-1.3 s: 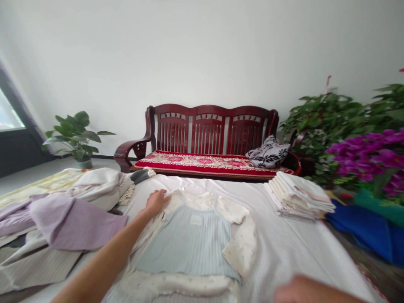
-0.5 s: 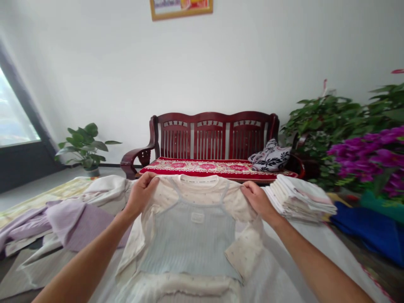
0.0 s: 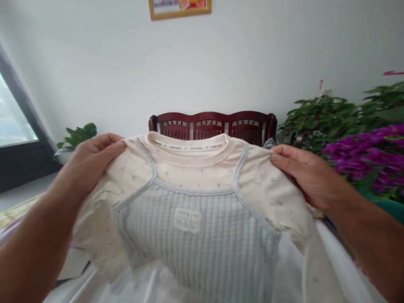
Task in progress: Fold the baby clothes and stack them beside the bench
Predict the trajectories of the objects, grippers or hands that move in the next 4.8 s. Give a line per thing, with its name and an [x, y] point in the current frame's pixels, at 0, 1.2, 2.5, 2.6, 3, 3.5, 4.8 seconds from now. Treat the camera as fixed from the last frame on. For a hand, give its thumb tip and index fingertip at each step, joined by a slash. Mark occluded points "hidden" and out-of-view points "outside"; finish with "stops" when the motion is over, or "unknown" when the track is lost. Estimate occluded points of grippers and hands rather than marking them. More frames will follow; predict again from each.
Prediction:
cream baby top with light blue ribbed vest: [193, 248] [201, 232] [195, 231] [194, 230] [196, 229] [200, 223] [200, 226]
left hand: [127, 146]/[125, 152] [195, 212]/[195, 201] [237, 222]/[237, 214] [234, 212]/[235, 213] [237, 209]/[235, 202] [243, 217]/[235, 201] [268, 241]/[273, 233]
right hand: [268, 159]/[268, 161] [261, 224]/[254, 216] [300, 225]/[303, 229] [301, 225]/[304, 229] [305, 225]/[301, 218] [289, 219]/[284, 219] [289, 219]/[288, 223]

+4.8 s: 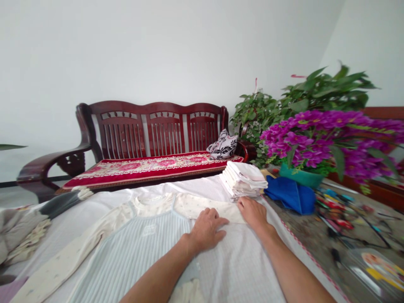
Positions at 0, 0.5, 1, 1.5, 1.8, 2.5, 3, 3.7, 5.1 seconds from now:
cream baby top with light blue ribbed vest: [142, 252] [142, 252] [143, 253] [143, 257] [143, 257] [143, 257] [141, 262] [138, 265] [150, 253]
left hand: [225, 233]/[229, 222] [217, 221]/[220, 219] [208, 211]/[214, 211] [203, 212]/[200, 198] [203, 212]/[200, 197] [149, 236]/[158, 226] [51, 253]/[45, 258] outside/[3, 251] [124, 200]/[124, 199]
right hand: [241, 202]/[241, 206] [250, 203]/[251, 207] [255, 202]/[255, 205] [220, 218]/[222, 204] [241, 221]/[244, 208] [188, 220]/[189, 210] [159, 216]/[157, 214] [161, 221]/[158, 213] [176, 191]/[179, 191]

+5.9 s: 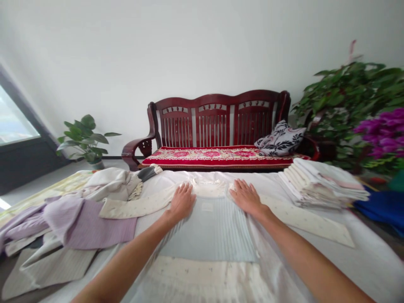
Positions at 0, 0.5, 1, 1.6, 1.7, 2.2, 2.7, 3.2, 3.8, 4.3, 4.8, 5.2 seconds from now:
cream baby top with light blue ribbed vest: [207, 229] [204, 229] [204, 229] [201, 229] [201, 228] [199, 228] [199, 227] [202, 228] stops
left hand: [194, 195]/[193, 187] [192, 259]/[193, 230] [119, 196]/[117, 193] [114, 196]/[111, 195] [111, 198]/[110, 197] [111, 180]/[114, 171] [146, 189]/[154, 184] [158, 198]/[158, 192] [186, 187]/[184, 179] [189, 186]/[188, 181] [185, 196]/[179, 185] [171, 198]/[167, 189]
right hand: [230, 190]/[234, 181] [215, 241]/[214, 219] [216, 230]/[212, 222] [191, 222]/[188, 215] [188, 221]/[185, 214] [171, 209]/[172, 198] [169, 213]/[167, 203] [174, 207]/[172, 201] [190, 196]/[186, 191] [203, 190]/[204, 182] [230, 192]/[232, 185] [247, 194]/[250, 186]

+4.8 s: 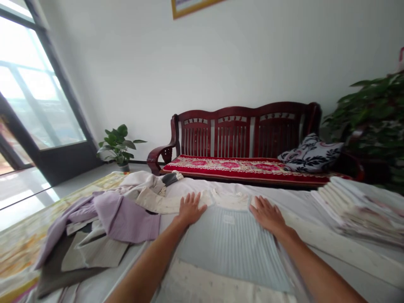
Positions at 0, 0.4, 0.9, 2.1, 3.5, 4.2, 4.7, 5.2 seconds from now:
left hand: [205, 205]/[199, 193] [193, 206]/[188, 196] [186, 205]/[181, 196] [252, 221]/[248, 206] [220, 207]/[217, 197] [220, 207]/[218, 196] [220, 207]/[219, 197] [181, 193]/[182, 185]
right hand: [253, 208]/[255, 200] [273, 212]/[276, 204] [292, 217]/[295, 209] [244, 193]/[245, 196] [218, 188]/[216, 189] [218, 190]/[211, 189] [222, 190]/[219, 187] [226, 213]/[222, 204]

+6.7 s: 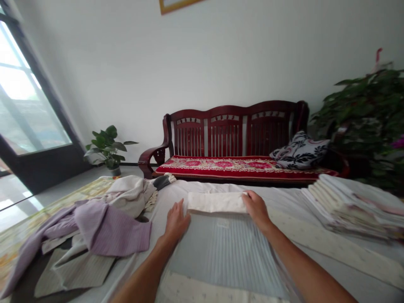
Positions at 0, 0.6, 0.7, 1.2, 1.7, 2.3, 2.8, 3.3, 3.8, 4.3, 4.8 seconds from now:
right hand: [243, 195]/[239, 197] [254, 203]/[252, 205] [254, 202]/[252, 204] [244, 197]/[241, 191] [223, 218]/[226, 205] [278, 219]/[274, 213] [367, 256]/[359, 256] [352, 236]/[359, 242] [260, 189]/[257, 193] [259, 227]/[257, 203] [253, 228]/[247, 211]

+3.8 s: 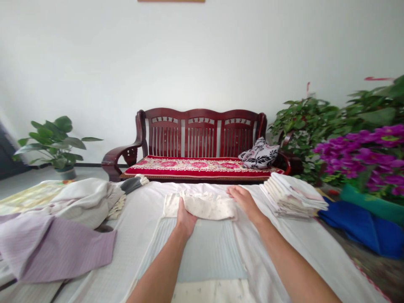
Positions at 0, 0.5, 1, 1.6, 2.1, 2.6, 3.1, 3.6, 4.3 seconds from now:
left hand: [182, 195]/[193, 192] [180, 189]/[181, 189] [167, 201]/[166, 194] [171, 198]/[176, 194] [184, 209]/[183, 198] [172, 206]/[175, 199] [180, 196]/[179, 198] [172, 218]/[177, 209] [175, 216]/[174, 203]
right hand: [228, 186]/[226, 190] [227, 220]/[226, 199] [222, 222]/[217, 207] [218, 208]/[213, 201] [207, 207]/[208, 196] [215, 202]/[213, 199] [191, 206]/[189, 190] [237, 214]/[246, 221] [225, 207]/[224, 203]

